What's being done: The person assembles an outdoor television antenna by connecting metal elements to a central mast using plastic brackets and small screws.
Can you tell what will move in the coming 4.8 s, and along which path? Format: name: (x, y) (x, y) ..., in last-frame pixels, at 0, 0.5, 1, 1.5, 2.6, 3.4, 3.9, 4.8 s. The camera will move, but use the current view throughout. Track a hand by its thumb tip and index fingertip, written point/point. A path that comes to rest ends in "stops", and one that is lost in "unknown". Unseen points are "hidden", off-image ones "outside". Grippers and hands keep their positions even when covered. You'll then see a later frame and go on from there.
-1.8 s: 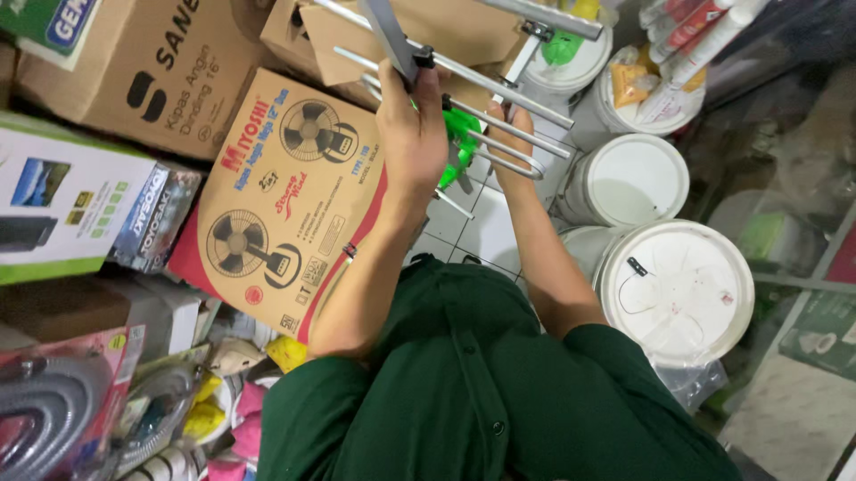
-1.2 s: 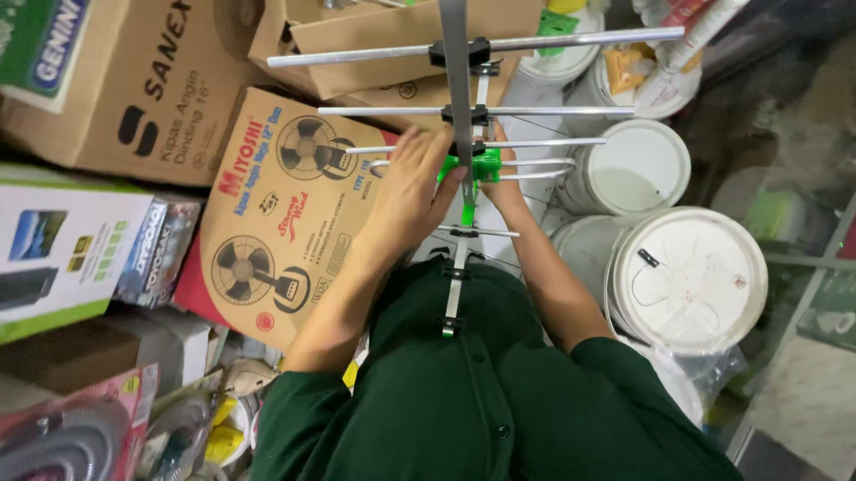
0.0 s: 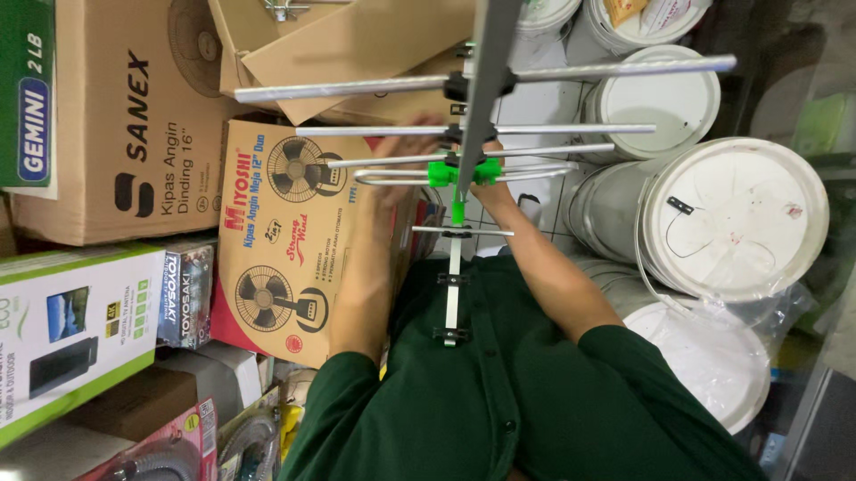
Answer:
aluminium TV antenna with green hub: (464, 172) (456, 170) (436, 175) (447, 179) (454, 179) (461, 181) stops
left hand: (397, 129)/(424, 114) (462, 116)/(472, 104) (435, 126)/(442, 110) (436, 120)/(442, 117) (428, 119)/(421, 92) (437, 122)/(429, 98) (438, 123)/(430, 102) (420, 121)/(434, 103)
right hand: (454, 146)/(456, 137) (453, 155)/(465, 126) (468, 127)/(461, 106) (437, 123)/(428, 111) (439, 119)/(444, 112) (451, 125)/(437, 113) (446, 127)/(425, 111) (446, 127)/(424, 112)

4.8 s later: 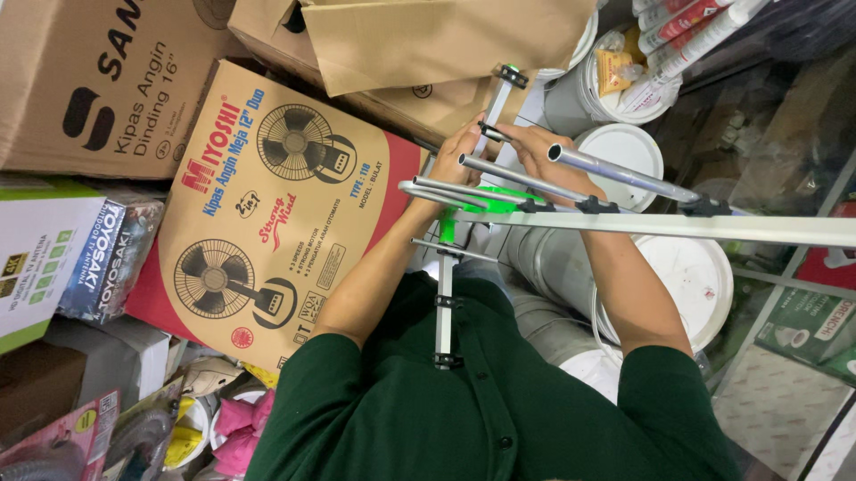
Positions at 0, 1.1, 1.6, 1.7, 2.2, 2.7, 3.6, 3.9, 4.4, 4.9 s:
left hand: (475, 129)/(488, 114) (492, 136)/(488, 101) (494, 139)/(489, 103) (494, 139)/(489, 103) (500, 138)/(494, 100) (500, 139)/(499, 111) (497, 142)/(496, 107) (500, 138)/(499, 136) (497, 141)/(498, 122) (495, 136)/(495, 125)
right hand: (514, 148)/(500, 126) (518, 154)/(501, 128) (525, 159)/(502, 132) (524, 156)/(503, 132) (518, 149)/(520, 131) (519, 155)/(507, 150) (533, 154)/(530, 144) (528, 143)/(527, 142) stops

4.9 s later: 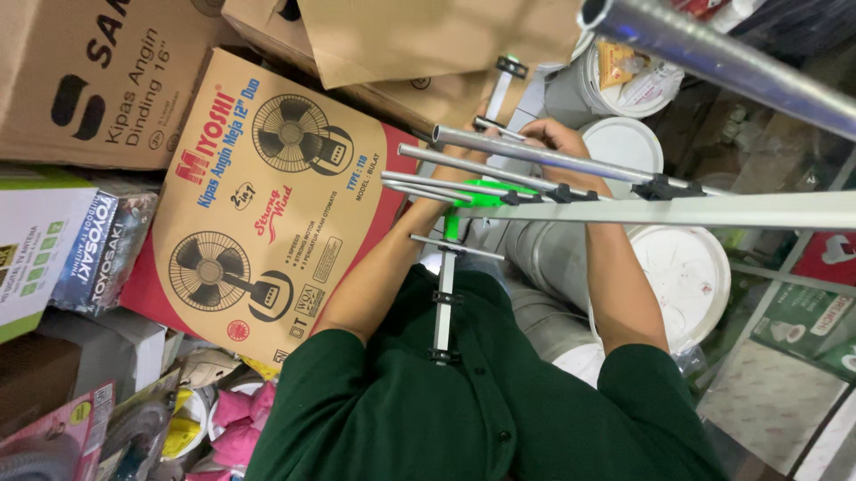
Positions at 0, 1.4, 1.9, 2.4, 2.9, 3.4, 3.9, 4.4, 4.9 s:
aluminium TV antenna with green hub: (484, 194) (485, 195) (489, 195) (485, 196) (479, 194) (485, 196) (486, 193) (510, 156) (511, 180)
short aluminium rod: (508, 132) (500, 131) (494, 129) (492, 126) (490, 123) (492, 123) (494, 128) (506, 117) (507, 141)
left hand: (495, 132)/(496, 122) (496, 132)/(487, 99) (502, 139)/(494, 103) (508, 138)/(498, 109) (499, 130)/(494, 91) (508, 133)/(504, 96) (504, 144)/(504, 139) (492, 116)/(506, 131) (494, 137)/(508, 151)
right hand: (527, 141)/(525, 140) (524, 146)/(526, 140) (524, 145)/(515, 140) (520, 138)/(513, 147) (565, 122)/(541, 119) (520, 137)/(519, 131) (557, 149)/(541, 138) (522, 189)/(518, 180) (534, 181)/(543, 165)

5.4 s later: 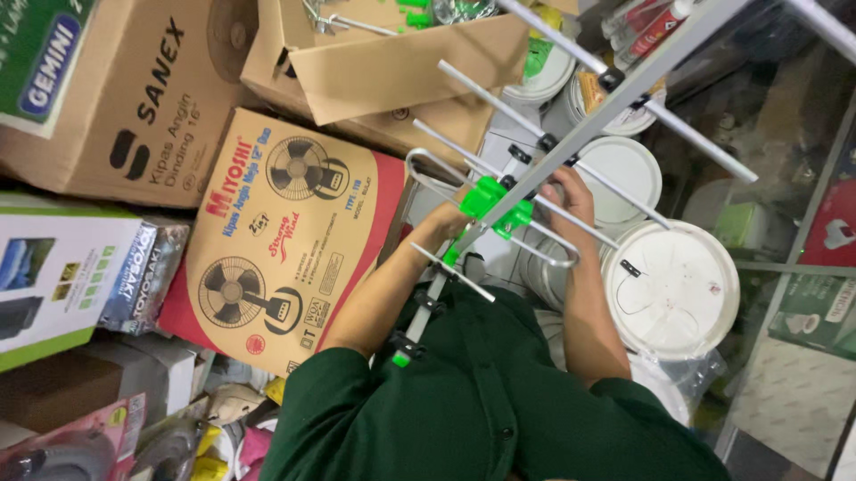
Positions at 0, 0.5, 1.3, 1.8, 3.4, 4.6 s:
aluminium TV antenna with green hub: (496, 206) (497, 214) (513, 210) (488, 222) (406, 81) (396, 114)
short aluminium rod: (492, 171) (522, 210) (552, 208) (579, 206) (474, 64) (464, 94)
left hand: (499, 193)/(506, 184) (505, 210)/(508, 219) (312, 197)/(330, 196) (481, 181)/(474, 138) (342, 81)/(350, 78) (333, 89)/(337, 85)
right hand: (544, 188)/(546, 171) (530, 186)/(511, 170) (516, 169)/(515, 160) (474, 202)/(474, 184) (475, 39)/(478, 29) outside

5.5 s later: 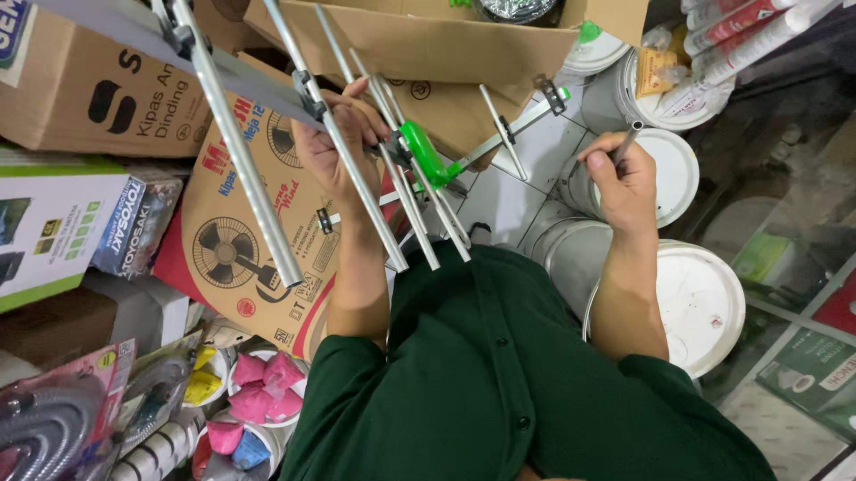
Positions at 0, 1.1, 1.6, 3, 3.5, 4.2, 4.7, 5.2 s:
aluminium TV antenna with green hub: (424, 155) (533, 228) (481, 216) (433, 221) (435, 217) (433, 218) (436, 218) (438, 223)
short aluminium rod: (503, 131) hidden hidden (482, 177) (476, 172) (473, 169) (473, 172) (476, 176)
short aluminium rod: (625, 146) (638, 154) hidden hidden hidden (527, 136) hidden hidden
left hand: (341, 106)/(343, 101) (539, 202)/(535, 190) (420, 223)/(415, 182) (468, 191)/(487, 183) (457, 190)/(476, 176) (460, 195)/(480, 174) (466, 189)/(485, 177) (474, 190)/(490, 181)
right hand: (595, 153)/(589, 156) (618, 147)/(612, 130) (568, 159)/(551, 161) (500, 152)/(496, 154) (543, 164)/(541, 162) (528, 161)/(533, 153) (530, 166)/(537, 147) (525, 164)/(525, 137)

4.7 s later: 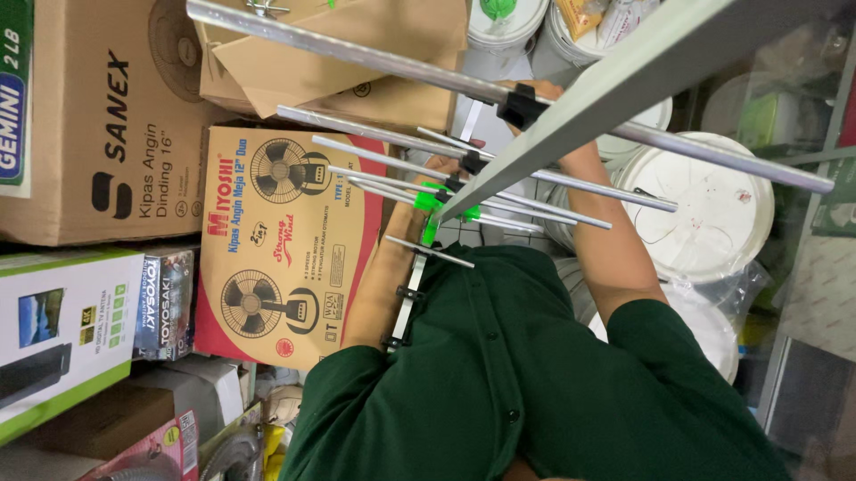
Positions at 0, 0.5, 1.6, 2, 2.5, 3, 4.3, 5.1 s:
aluminium TV antenna with green hub: (447, 202) (450, 205) (447, 206) (448, 203) (451, 204) (447, 205) (464, 190) (475, 205)
left hand: (463, 163)/(477, 147) (469, 160)/(482, 148) (472, 155)/(485, 149) (471, 167)/(483, 150) (469, 160)/(475, 165) (467, 160)/(472, 166) (478, 152)/(485, 145) (489, 193)/(506, 194)
right hand: (509, 115)/(509, 95) (504, 114)/(493, 90) (494, 101)/(494, 89) (494, 97)/(498, 90) (490, 108)/(489, 98) (490, 108)/(483, 98) (501, 116)/(505, 117) (476, 187)/(461, 164)

